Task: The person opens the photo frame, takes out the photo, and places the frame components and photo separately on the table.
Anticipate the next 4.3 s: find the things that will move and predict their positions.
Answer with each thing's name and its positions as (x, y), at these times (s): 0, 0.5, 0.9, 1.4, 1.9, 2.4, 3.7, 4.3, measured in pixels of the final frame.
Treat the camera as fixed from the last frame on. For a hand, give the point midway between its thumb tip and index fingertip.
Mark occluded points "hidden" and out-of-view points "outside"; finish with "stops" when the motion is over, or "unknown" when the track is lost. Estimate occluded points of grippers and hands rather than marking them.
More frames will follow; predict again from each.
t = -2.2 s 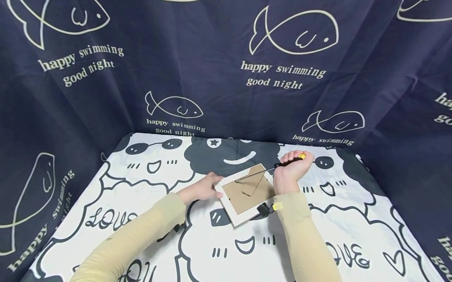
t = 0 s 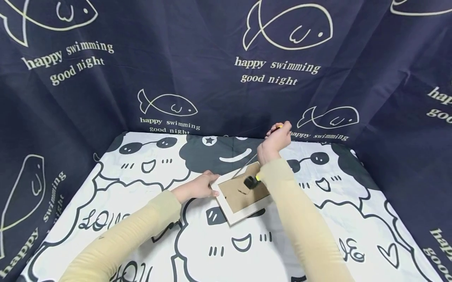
black and yellow screwdriver: (258, 151) (264, 167) (260, 170) (249, 145) (248, 144) (263, 149) (272, 166) (270, 167)
left hand: (223, 185) (224, 186) (224, 185) (223, 185) (223, 184) (222, 184) (246, 220) (245, 218)
right hand: (284, 123) (290, 152) (278, 160) (261, 117) (257, 113) (272, 124) (261, 162) (260, 166)

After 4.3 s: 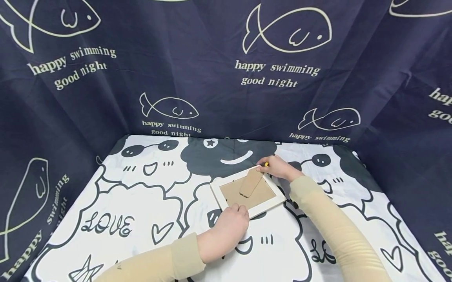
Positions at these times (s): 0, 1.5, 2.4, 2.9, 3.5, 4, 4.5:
black and yellow screwdriver: (271, 168) (280, 174) (286, 181) (290, 186) (293, 191) (294, 193) (295, 197)
left hand: (246, 220) (241, 218) (234, 215) (229, 211) (228, 206) (226, 201) (223, 198)
right hand: (261, 168) (271, 173) (277, 179) (280, 184) (283, 188) (283, 192) (283, 195)

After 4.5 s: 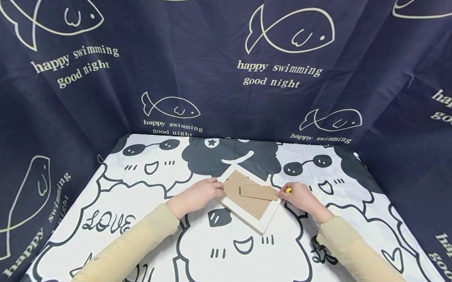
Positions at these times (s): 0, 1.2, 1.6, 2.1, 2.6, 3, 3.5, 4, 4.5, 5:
black and yellow screwdriver: (296, 197) (298, 202) (299, 206) (300, 209) (314, 203) (309, 170) (292, 172) (276, 175) (271, 176) (261, 174)
left hand: (224, 197) (221, 188) (224, 187) (225, 188) (223, 187) (225, 190) stops
right hand: (284, 195) (286, 200) (286, 203) (287, 206) (292, 182) (342, 147) (334, 162) (311, 170) (303, 174) (288, 168)

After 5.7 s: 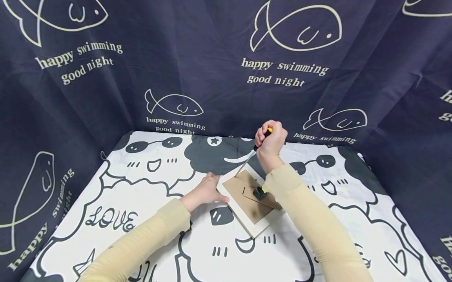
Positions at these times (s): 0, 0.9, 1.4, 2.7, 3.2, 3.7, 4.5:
black and yellow screwdriver: (254, 150) (246, 144) (256, 144) (277, 167) (269, 172) (267, 180) (266, 182)
left hand: (229, 188) (229, 188) (229, 189) (248, 206) (264, 234) stops
right hand: (272, 127) (257, 113) (272, 120) (269, 163) (258, 165) (250, 167) (251, 169)

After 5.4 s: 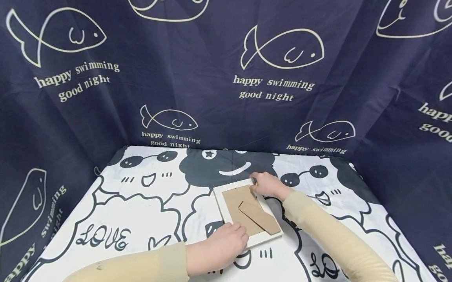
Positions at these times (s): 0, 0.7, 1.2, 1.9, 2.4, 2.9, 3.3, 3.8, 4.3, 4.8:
black and yellow screwdriver: (260, 187) (263, 189) (264, 190) (268, 191) (300, 186) (303, 187) (301, 191) (300, 190) (298, 190) (300, 195)
left hand: (246, 248) (236, 245) (231, 244) (227, 245) (226, 245) (227, 246) (226, 247) (231, 237) (231, 227) (255, 239)
right hand: (255, 182) (258, 185) (260, 187) (263, 186) (291, 167) (300, 171) (298, 173) (297, 171) (290, 169) (266, 184)

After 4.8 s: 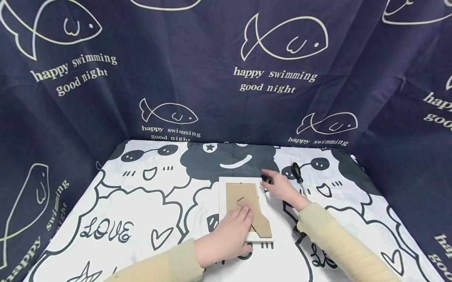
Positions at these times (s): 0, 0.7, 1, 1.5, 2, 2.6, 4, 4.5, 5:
white photo frame with brown backing: (244, 208) (245, 208) (245, 208) (245, 208) (243, 207) (243, 207) (239, 201) (238, 197) (238, 194)
left hand: (257, 230) (268, 231) (267, 230) (267, 230) (263, 229) (264, 221) (258, 208) (258, 204) (258, 202)

